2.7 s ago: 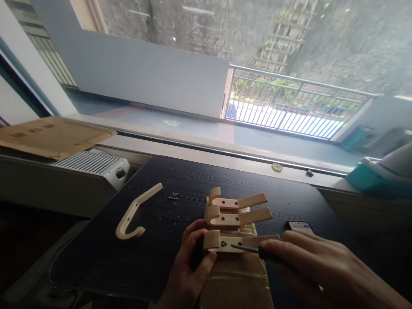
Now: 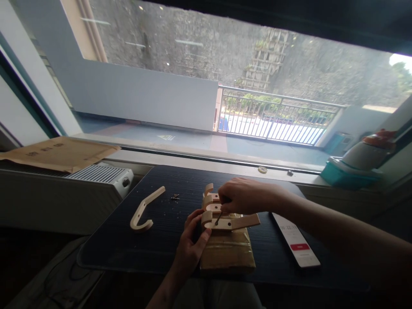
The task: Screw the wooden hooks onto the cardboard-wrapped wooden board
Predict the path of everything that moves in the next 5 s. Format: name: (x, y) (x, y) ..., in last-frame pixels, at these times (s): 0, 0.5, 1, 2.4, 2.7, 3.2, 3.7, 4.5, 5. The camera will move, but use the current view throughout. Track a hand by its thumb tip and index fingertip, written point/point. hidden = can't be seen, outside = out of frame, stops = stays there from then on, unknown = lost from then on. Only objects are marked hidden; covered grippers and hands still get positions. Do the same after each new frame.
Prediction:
right hand: (221, 210)/(224, 209) (231, 208)/(227, 212) (226, 212)/(227, 213) (225, 204)/(225, 203) (227, 208)/(226, 209) (228, 207)/(225, 202) (224, 206)/(229, 208) (227, 207)/(229, 211) (229, 212)/(230, 216)

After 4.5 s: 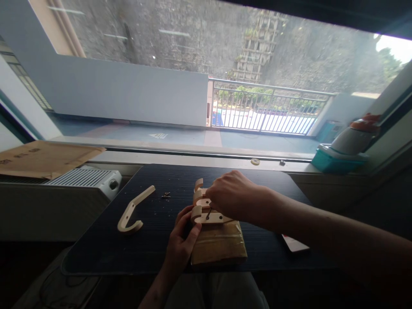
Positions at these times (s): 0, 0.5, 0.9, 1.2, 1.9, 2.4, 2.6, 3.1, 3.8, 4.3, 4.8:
black-handled screwdriver: (211, 206) (211, 209) (211, 208) (213, 206) (209, 205) (209, 206) (209, 211) (208, 211) (211, 196) (210, 203) (209, 205)
right hand: (215, 201)/(217, 206) (217, 206)/(217, 211) (215, 202)/(220, 207) (221, 204)/(218, 206) (209, 205)/(210, 203) (205, 210)/(210, 206) (206, 209)/(208, 200) (203, 210)/(203, 199) (205, 198)/(209, 186) (210, 208)/(209, 198) (210, 204)/(207, 195)

